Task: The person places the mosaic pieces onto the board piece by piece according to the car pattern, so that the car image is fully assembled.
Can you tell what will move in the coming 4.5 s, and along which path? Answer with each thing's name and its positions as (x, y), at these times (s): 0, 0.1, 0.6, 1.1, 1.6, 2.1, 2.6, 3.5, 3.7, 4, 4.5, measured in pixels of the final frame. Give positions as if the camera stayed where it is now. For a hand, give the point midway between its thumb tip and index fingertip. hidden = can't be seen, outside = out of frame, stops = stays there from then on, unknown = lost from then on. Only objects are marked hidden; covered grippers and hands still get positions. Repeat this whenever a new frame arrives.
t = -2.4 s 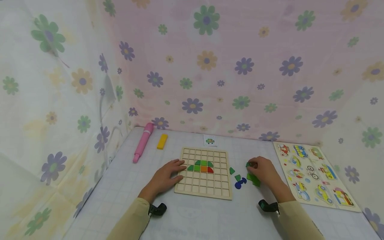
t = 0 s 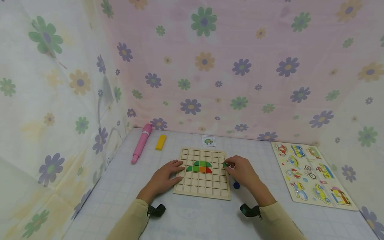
dark green quarter-circle tile: (226, 165) (224, 165) (220, 166) (217, 169) stops
right hand: (229, 167) (228, 167) (222, 168) (220, 171) (219, 171) (219, 172) (225, 167) (236, 172) stops

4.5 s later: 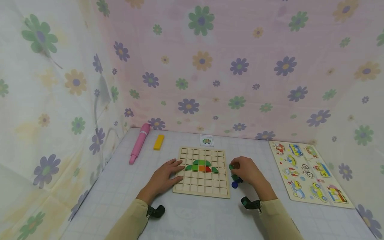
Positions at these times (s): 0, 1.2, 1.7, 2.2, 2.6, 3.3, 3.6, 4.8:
dark green quarter-circle tile: (231, 167) (215, 165) (204, 166) (195, 169) (191, 170) (188, 173) stops
right hand: (235, 169) (218, 168) (207, 169) (198, 172) (193, 174) (190, 175) (191, 175) (206, 167)

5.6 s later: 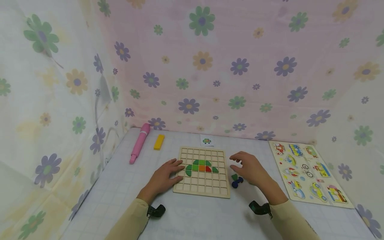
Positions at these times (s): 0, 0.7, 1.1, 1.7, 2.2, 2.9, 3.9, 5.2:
light green square tile: (246, 176) (246, 176) (246, 176) (246, 175) (245, 173) (238, 167) (222, 164) (201, 166)
right hand: (234, 164) (249, 169) (251, 174) (249, 178) (248, 175) (240, 170) (224, 168) (202, 170)

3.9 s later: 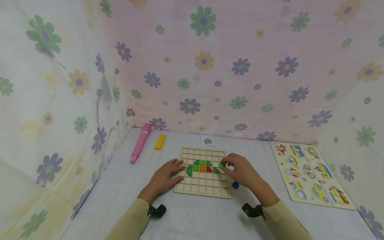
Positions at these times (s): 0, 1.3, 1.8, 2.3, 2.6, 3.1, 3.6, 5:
light green square tile: (223, 165) (202, 166) (197, 171) (197, 172) stops
right hand: (225, 168) (203, 170) (199, 173) (198, 175) (198, 176) (198, 176) (200, 173) (241, 167)

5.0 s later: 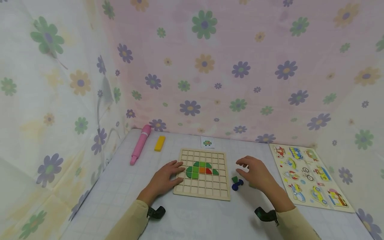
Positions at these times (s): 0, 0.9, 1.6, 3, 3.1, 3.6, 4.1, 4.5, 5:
light green square tile: (253, 179) (253, 179) (254, 178) (247, 173) (246, 172) (240, 170) (234, 170) (230, 170) (221, 171)
right hand: (240, 168) (253, 175) (257, 178) (250, 175) (249, 174) (243, 172) (238, 172) (232, 172) (224, 172)

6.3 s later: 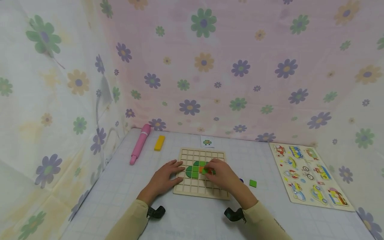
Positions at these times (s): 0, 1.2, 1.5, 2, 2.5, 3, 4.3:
light green square tile: (208, 171) (203, 174) stops
right hand: (208, 174) (205, 177) (205, 177) (205, 177) (211, 175) (228, 172) (255, 179)

